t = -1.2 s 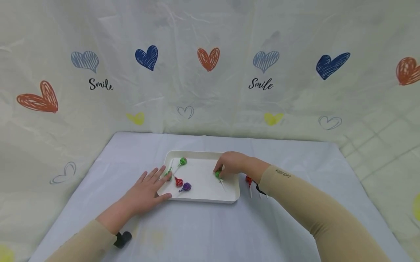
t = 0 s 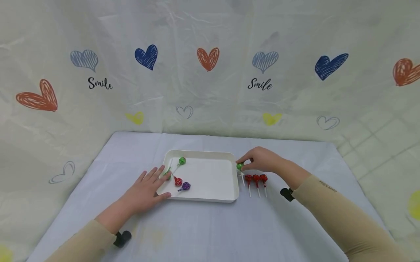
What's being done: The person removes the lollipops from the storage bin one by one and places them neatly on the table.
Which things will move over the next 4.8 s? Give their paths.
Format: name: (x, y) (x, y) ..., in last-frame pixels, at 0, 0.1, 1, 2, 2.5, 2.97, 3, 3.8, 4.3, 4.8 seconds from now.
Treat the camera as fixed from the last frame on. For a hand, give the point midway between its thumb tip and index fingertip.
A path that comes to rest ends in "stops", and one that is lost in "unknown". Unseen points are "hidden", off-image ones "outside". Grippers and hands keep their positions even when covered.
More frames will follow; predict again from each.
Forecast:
green lollipop: (240, 168) (246, 168) (274, 178) stops
right hand: (245, 168) (250, 169) (278, 178) (275, 176) (273, 171) (254, 166) (252, 166) (212, 175) (197, 183) (190, 188)

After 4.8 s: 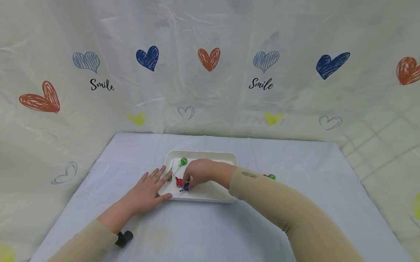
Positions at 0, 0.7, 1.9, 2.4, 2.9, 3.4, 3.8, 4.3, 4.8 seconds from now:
purple lollipop: (186, 187) (197, 181) (213, 178) (213, 178) (212, 178) (215, 172) (226, 167) (258, 168) (283, 172)
right hand: (191, 189) (202, 183) (217, 174) (217, 178) (217, 180) (219, 173) (230, 167) (263, 167) (287, 171)

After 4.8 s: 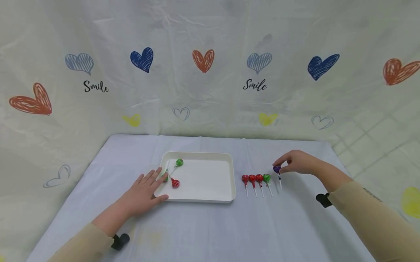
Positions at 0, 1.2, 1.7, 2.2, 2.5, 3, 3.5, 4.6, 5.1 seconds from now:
purple lollipop: (278, 171) (274, 179) stops
right hand: (282, 170) (278, 175) (276, 170) (262, 167) (251, 165) (226, 166) (202, 172) (179, 185) (188, 186)

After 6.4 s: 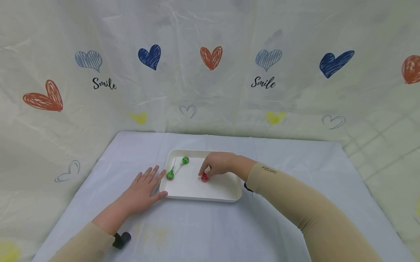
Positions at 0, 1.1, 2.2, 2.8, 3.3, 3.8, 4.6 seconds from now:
red lollipop: (205, 177) (208, 179) (212, 180) (216, 179) (216, 175) (224, 167) (272, 166)
right hand: (209, 177) (214, 179) (215, 181) (220, 180) (219, 176) (228, 167) (276, 166)

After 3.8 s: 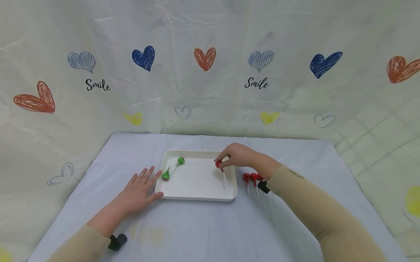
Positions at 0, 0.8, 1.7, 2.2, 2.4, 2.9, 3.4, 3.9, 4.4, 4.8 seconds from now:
red lollipop: (219, 166) (266, 164) (285, 175) stops
right hand: (223, 166) (270, 164) (290, 175) (287, 177) (288, 175) (288, 170) (275, 165) (246, 162) (218, 160) (203, 162)

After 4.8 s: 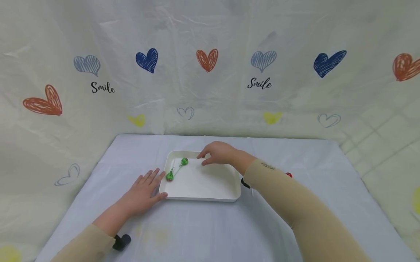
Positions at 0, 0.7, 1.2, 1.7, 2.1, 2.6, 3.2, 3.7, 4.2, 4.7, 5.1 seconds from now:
green lollipop: (184, 162) (184, 162) (184, 162) (192, 168) (198, 171) (198, 170) (197, 170) (201, 173) stops
right hand: (206, 163) (191, 164) (190, 165) (199, 168) (205, 173) (203, 171) (203, 170) (205, 172) (205, 170) (204, 173) (206, 174)

